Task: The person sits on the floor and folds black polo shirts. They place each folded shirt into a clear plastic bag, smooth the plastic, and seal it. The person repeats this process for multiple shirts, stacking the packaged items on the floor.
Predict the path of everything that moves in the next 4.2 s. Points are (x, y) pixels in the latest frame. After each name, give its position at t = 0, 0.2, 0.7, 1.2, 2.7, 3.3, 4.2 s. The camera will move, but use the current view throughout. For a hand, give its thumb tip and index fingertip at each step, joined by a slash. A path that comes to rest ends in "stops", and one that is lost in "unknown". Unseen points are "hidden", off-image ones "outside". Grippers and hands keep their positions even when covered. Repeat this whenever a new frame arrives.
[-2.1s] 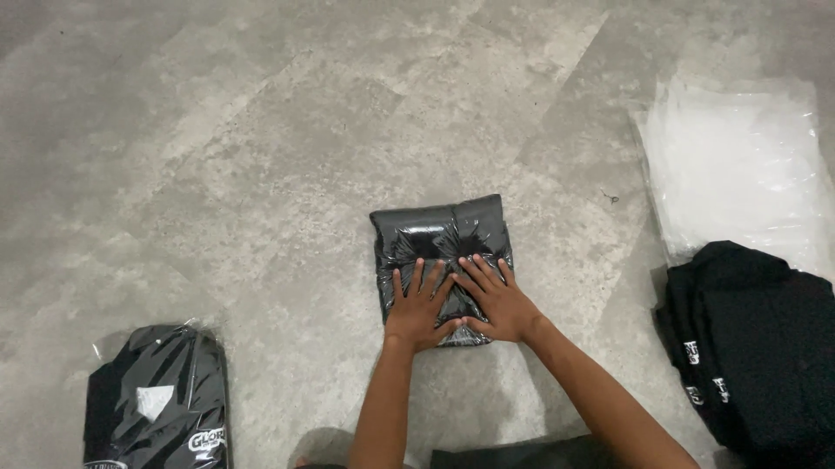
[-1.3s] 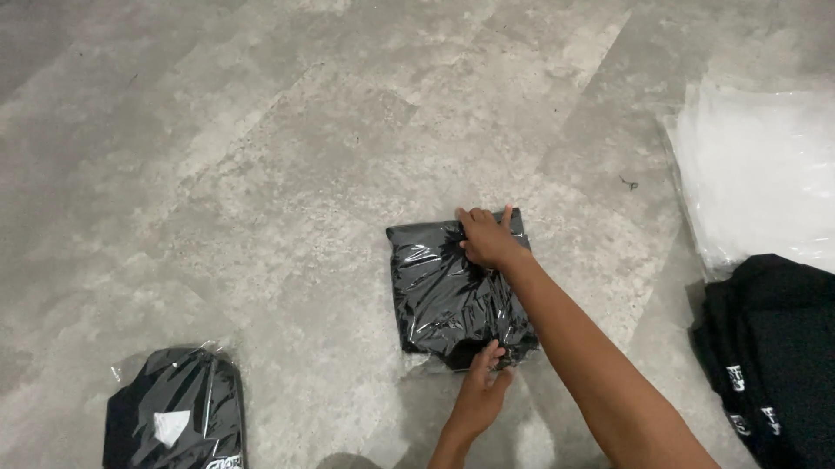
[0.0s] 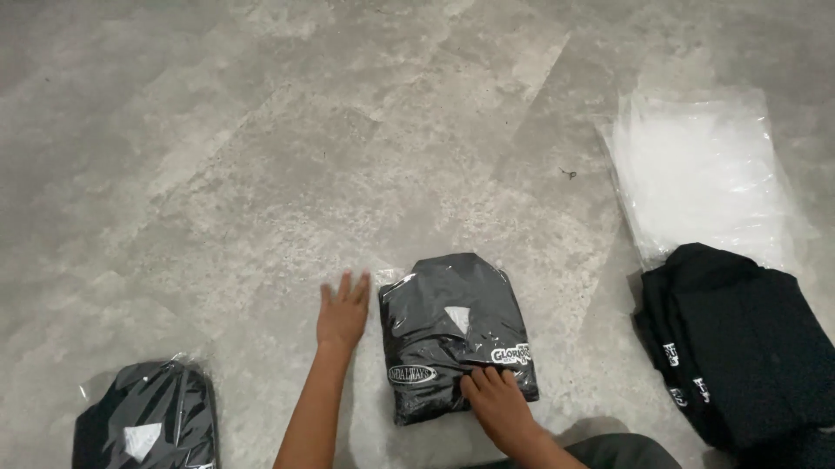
black polo shirt packed in clear plastic: (457, 336) (455, 337) (453, 333) (452, 333) (412, 349) (190, 421) (151, 467)
left hand: (349, 307)/(368, 279) (389, 318)/(372, 288) (441, 339)/(426, 305) (442, 337)/(428, 303) (342, 341)/(337, 343) (78, 446)/(82, 441) outside
right hand: (481, 397)/(469, 388) (461, 372)/(467, 367) (450, 337)/(459, 295) (450, 336)/(456, 294) (454, 316)/(465, 319) (229, 371)/(253, 370) (211, 412)/(237, 397)

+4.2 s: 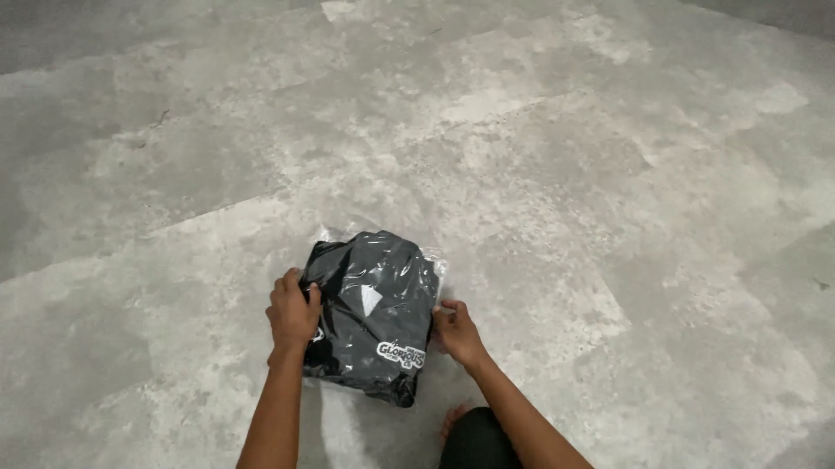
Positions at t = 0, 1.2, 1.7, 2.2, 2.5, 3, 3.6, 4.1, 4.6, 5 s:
black polo shirt packed in clear plastic: (369, 315) hidden hidden hidden hidden hidden hidden (477, 307) stops
folded black polo shirt: hidden outside outside outside outside outside outside (701, 388) (618, 370) (638, 382)
left hand: (311, 285)/(297, 273) outside outside outside outside outside outside (703, 409)/(656, 370) (604, 410)/(544, 392) (599, 359)/(565, 327)
right hand: (435, 307)/(441, 308) outside outside outside outside outside outside (745, 395)/(747, 397) (663, 362)/(682, 362) (707, 368)/(708, 372)

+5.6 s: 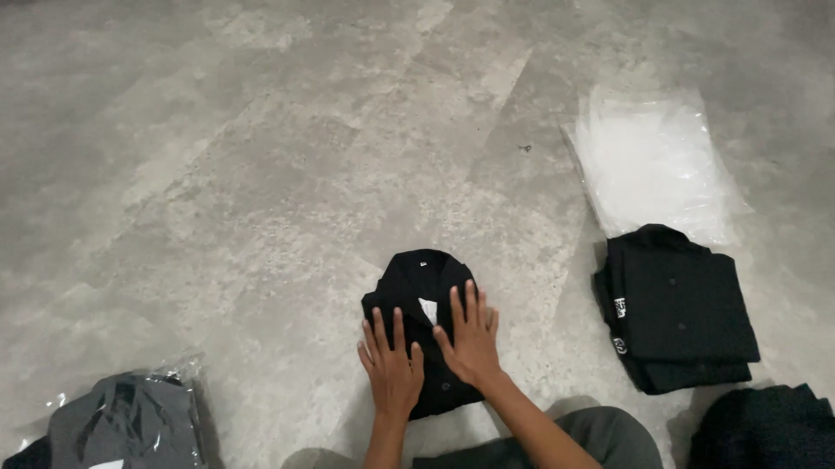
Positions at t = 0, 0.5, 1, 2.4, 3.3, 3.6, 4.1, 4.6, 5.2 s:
folded black polo shirt: (425, 335) (442, 331) (512, 321) stops
clear plastic bag: hidden hidden (662, 162) (642, 175) (562, 214) (463, 281) (408, 341) (373, 351) (371, 375)
left hand: (415, 343)/(396, 312) (440, 340)/(422, 310) (520, 325)/(506, 289) (497, 334)/(479, 302) (478, 312)/(472, 295) (380, 299)/(387, 290) (332, 337)/(334, 317) (314, 342)/(331, 330) (306, 347)/(290, 334)
right hand: (435, 326)/(454, 288) (467, 312)/(472, 284) (604, 228)/(633, 200) (589, 200)/(606, 195) (513, 258)/(510, 245) (433, 357)/(423, 336) (417, 349)/(425, 332) (389, 308)/(383, 288) (397, 315)/(394, 298)

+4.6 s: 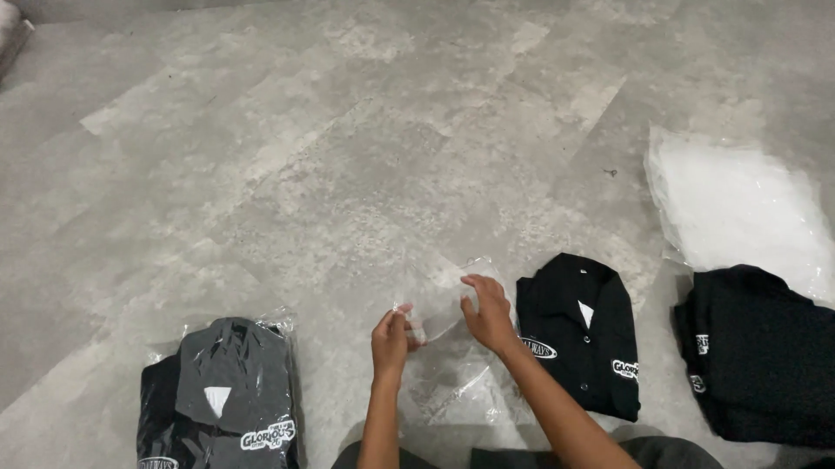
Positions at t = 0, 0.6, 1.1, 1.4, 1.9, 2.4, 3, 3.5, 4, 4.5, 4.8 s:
folded black polo shirt: (581, 337) (581, 337) (581, 337) (581, 337) (577, 340) (594, 290) (557, 323) (563, 338) (562, 347) (566, 364) (565, 369)
clear plastic bag: (450, 332) (441, 356) (414, 331) (392, 328) (400, 331) stops
left hand: (399, 313)/(413, 307) (389, 318)/(374, 305) (442, 355)/(425, 331) (415, 348)/(398, 331) (538, 322)/(511, 300) (562, 285)/(553, 271) (513, 361)/(534, 356) (536, 350)/(518, 327) (568, 369)/(571, 366) (548, 371)/(552, 365) (543, 364)/(519, 347)
right hand: (465, 298)/(462, 279) (468, 309)/(467, 292) (474, 318)/(480, 312) (546, 306)/(544, 303) (617, 316)/(633, 321) (634, 290)/(642, 279) (640, 336)/(629, 321) (592, 332)/(598, 321) (537, 352)/(576, 329) (554, 367)/(587, 337) (557, 380)/(593, 340)

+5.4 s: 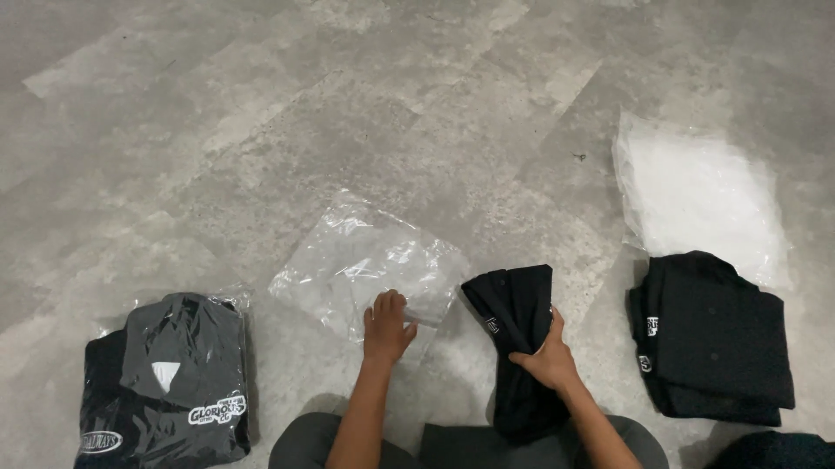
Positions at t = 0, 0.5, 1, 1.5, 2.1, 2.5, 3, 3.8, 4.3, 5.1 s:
folded black polo shirt: (524, 345) (503, 345) (477, 353) (461, 351) (466, 352) (455, 353) (457, 341) (428, 307) (436, 302) (443, 308)
clear plastic bag: (370, 271) (372, 264) (379, 271) (371, 264) (366, 269) (375, 266) (394, 268) (393, 260) (399, 252) (422, 273)
left hand: (414, 325)/(403, 306) (406, 306)/(407, 306) (426, 311)/(423, 300) (419, 301)/(421, 289) (409, 300)/(411, 295) (417, 295)/(418, 292) (430, 313)/(432, 311) (450, 324)/(450, 315) (461, 316)/(463, 305) (435, 362)/(406, 338)
right hand: (511, 356)/(553, 304) (496, 362)/(530, 300) (467, 372)/(494, 308) (462, 375)/(471, 313) (466, 379)/(488, 315) (454, 376)/(463, 313) (455, 360)/(474, 300) (453, 319)/(451, 308) (459, 318)/(459, 298) (443, 319)/(464, 292)

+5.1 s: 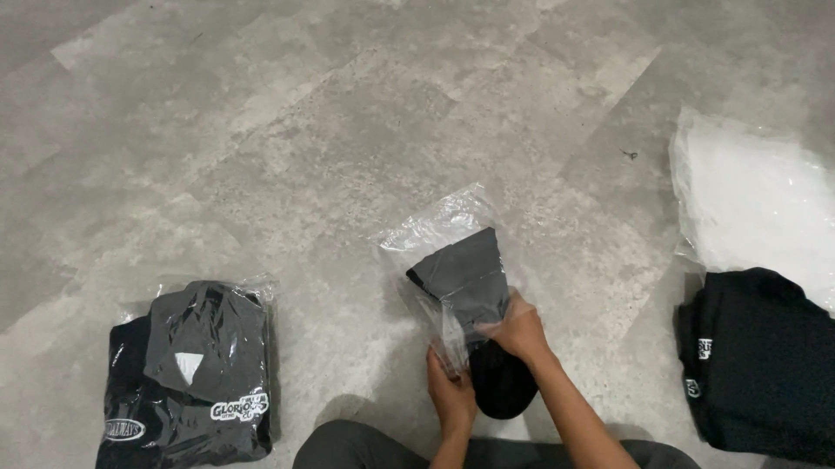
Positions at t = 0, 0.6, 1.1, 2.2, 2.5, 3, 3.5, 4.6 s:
folded black polo shirt: (475, 313) (461, 291) (443, 272) (456, 281) (466, 291) (465, 293) stops
clear plastic bag: (453, 274) (451, 272) (442, 270) (457, 289) (466, 296) (466, 305) stops
left hand: (462, 368)/(432, 340) (460, 368)/(443, 340) (464, 363)/(436, 338) (444, 378)/(411, 355) (439, 377)/(413, 359) (455, 363)/(449, 335) (430, 379)/(446, 377) (428, 408)/(448, 386)
right hand: (473, 324)/(496, 296) (463, 301)/(485, 270) (436, 289)/(473, 228) (424, 326)/(449, 270) (454, 323)/(466, 285) (520, 365)/(525, 338) (520, 365)/(520, 363) (539, 391)/(523, 377)

